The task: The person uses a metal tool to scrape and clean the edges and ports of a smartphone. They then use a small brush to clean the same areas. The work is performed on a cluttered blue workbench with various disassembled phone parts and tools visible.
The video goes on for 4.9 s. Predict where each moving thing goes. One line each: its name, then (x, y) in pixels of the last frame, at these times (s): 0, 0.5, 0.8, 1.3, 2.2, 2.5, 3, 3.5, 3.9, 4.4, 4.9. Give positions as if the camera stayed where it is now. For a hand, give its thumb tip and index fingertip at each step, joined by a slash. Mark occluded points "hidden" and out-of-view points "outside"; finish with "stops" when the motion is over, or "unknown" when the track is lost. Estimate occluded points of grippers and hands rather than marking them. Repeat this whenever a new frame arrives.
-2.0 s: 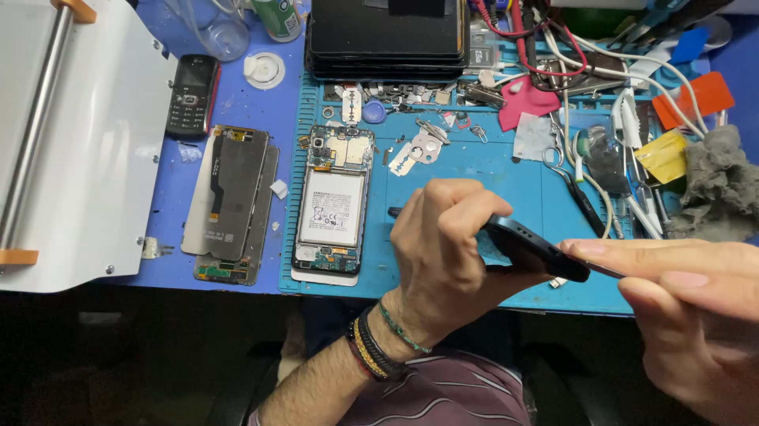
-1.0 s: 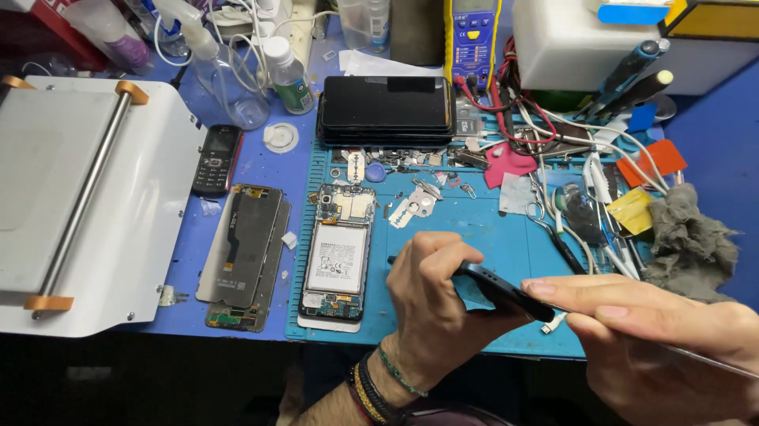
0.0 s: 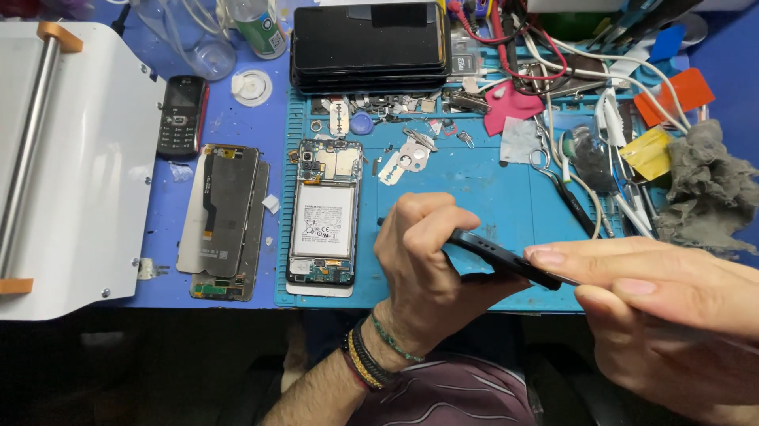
dark blue smartphone: (502, 262) (499, 263) (498, 264) (489, 257) (495, 258) (489, 254) (490, 251) (490, 246) (485, 243) stops
thin flat metal scraping tool: (646, 309) (642, 312) (638, 307) (641, 321) (638, 297) (635, 306) (637, 303) (639, 293) (636, 296) (637, 287) (639, 287)
left hand: (538, 250)/(461, 216) (532, 250)/(462, 218) (531, 255)/(458, 219) (530, 255)/(449, 210) (531, 254)/(459, 215) (532, 256)/(451, 209) (536, 256)/(451, 202) (538, 248)/(449, 199) stops
right hand: (587, 302)/(628, 281) (600, 299)/(639, 297) (586, 282)/(631, 284) (579, 292)/(625, 287) (587, 271)/(585, 278) (577, 294)/(612, 278) (594, 293)/(639, 283) (566, 246)/(549, 246) (564, 258)/(548, 226) (606, 287)/(636, 260) (569, 243)/(549, 242)

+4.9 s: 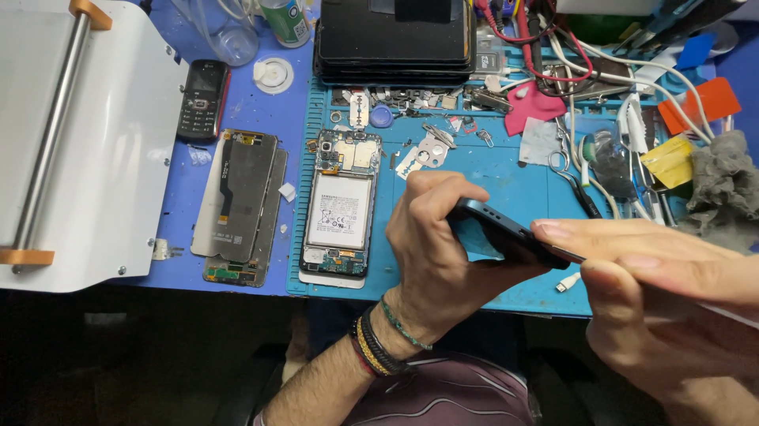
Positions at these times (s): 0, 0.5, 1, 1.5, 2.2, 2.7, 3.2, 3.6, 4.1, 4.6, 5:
dark blue smartphone: (509, 237) (505, 236) (513, 238) (503, 231) (523, 246) (520, 247) (502, 241) (484, 222) (502, 271) (498, 246) (507, 248)
thin flat metal scraping tool: (664, 291) (654, 310) (656, 293) (652, 305) (665, 309) (665, 296) (651, 300) (674, 285) (686, 256) (664, 326) (662, 325)
left hand: (557, 243)/(474, 188) (558, 245)/(474, 187) (560, 242)/(477, 191) (556, 246)/(472, 185) (564, 252)/(485, 197) (563, 250)/(479, 199) (558, 249)/(470, 193) (563, 265)/(454, 159) (536, 289)/(516, 186) (542, 219)/(473, 185) (553, 222)/(482, 185)
right hand: (594, 244)/(571, 242) (594, 257)/(598, 272) (594, 254)/(593, 254) (582, 248)/(569, 247) (622, 292)/(670, 273) (606, 276)/(652, 261) (602, 257)/(569, 251) (670, 304)/(696, 264) (671, 269)/(657, 241) (634, 296)/(556, 269) (597, 295)/(599, 274)

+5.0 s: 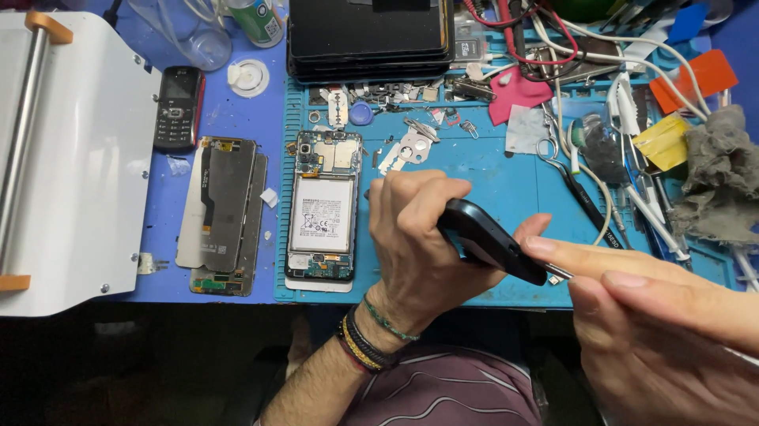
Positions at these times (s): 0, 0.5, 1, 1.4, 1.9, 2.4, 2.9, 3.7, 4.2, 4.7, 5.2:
dark blue smartphone: (490, 243) (484, 235) (479, 232) (486, 232) (489, 232) (473, 229) (478, 235) (474, 228) (469, 227) (475, 231) (475, 223)
thin flat metal scraping tool: (652, 315) (650, 299) (645, 313) (646, 307) (646, 298) (641, 307) (648, 302) (629, 324) (616, 328) (643, 320) (638, 303)
left hand: (538, 213)/(457, 180) (542, 213)/(450, 174) (540, 212)/(443, 173) (542, 211)/(451, 171) (541, 213)/(448, 172) (537, 210)/(432, 172) (535, 214)/(437, 176) (535, 209)/(435, 169) stops
right hand: (585, 286)/(587, 265) (572, 256)/(560, 229) (611, 283)/(540, 240) (597, 259)/(556, 242) (577, 270)/(595, 247) (602, 282)/(536, 234) (585, 289)/(556, 238) (552, 261)/(565, 265) (543, 277)/(612, 272) (583, 269)/(557, 237) (559, 260)/(565, 221)

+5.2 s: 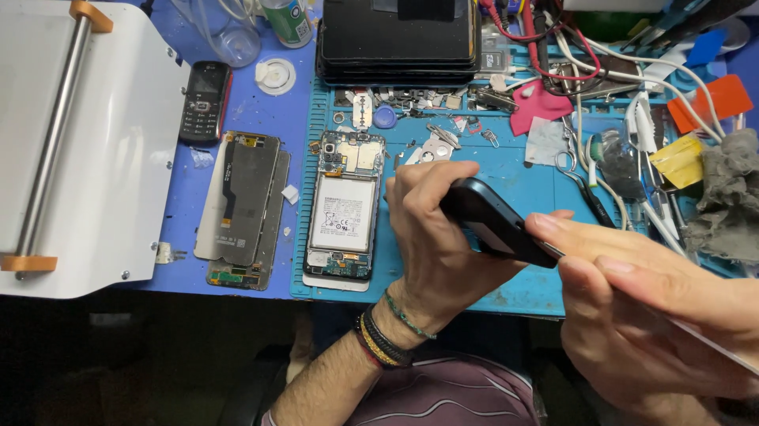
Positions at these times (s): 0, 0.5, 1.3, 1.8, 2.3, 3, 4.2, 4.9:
dark blue smartphone: (496, 224) (489, 229) (495, 230) (482, 223) (488, 223) (483, 218) (501, 213) (509, 179)
thin flat metal scraping tool: (652, 310) (653, 325) (653, 299) (645, 317) (653, 310) (644, 329) hidden hidden
left hand: (556, 216)/(465, 167) (553, 211)/(458, 169) (555, 216)/(461, 170) (549, 209)/(453, 164) (550, 211)/(457, 164) (552, 210)/(455, 160) (512, 221)/(527, 162) (500, 175)/(520, 143)
right hand: (575, 264)/(581, 227) (604, 275)/(585, 244) (572, 252)/(569, 250) (596, 282)/(574, 241) (587, 261)/(582, 239) (548, 269)/(581, 261) unknown

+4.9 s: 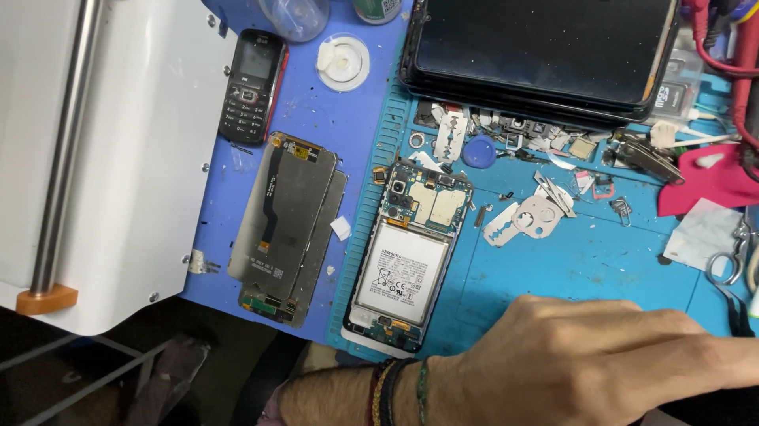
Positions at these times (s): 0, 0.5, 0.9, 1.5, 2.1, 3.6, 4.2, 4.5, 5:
dark blue smartphone: (723, 411) (722, 419) outside outside outside outside outside outside outside
left hand: (705, 392)/outside (704, 384)/outside outside outside outside outside outside outside outside

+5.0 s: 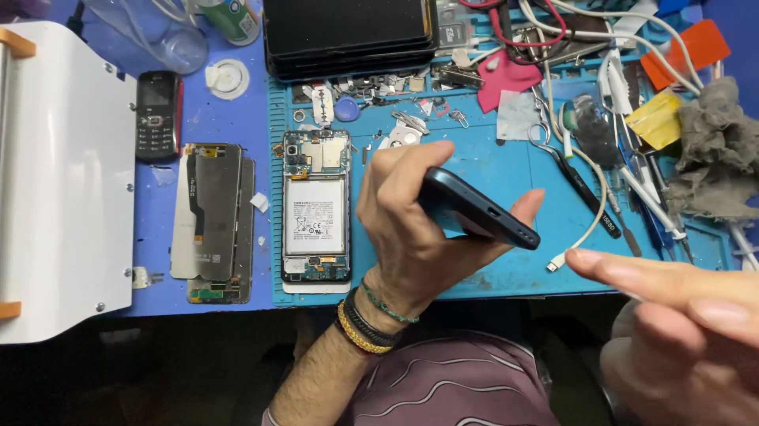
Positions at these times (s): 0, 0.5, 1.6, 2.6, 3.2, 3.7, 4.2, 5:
dark blue smartphone: (476, 209) (481, 216) (468, 232) (463, 215) (459, 208) (458, 204) (471, 209) (465, 204)
thin flat metal scraping tool: (670, 319) (649, 277) (624, 308) (634, 301) (631, 293) (616, 304) (655, 262) (635, 291)
left hand: (530, 188)/(437, 149) (533, 199)/(441, 155) (501, 197)/(429, 168) (524, 203)/(436, 158) (524, 203)/(436, 152) (519, 201)/(432, 147) (532, 206)/(439, 151) (524, 199)/(438, 147)
right hand: (674, 311)/(674, 273) (562, 239)/(540, 233) (617, 296)/(538, 259) (520, 266)/(578, 242) (511, 248)/(574, 227) (516, 257)/(565, 244) (531, 247)/(560, 233) (517, 245)/(560, 235)

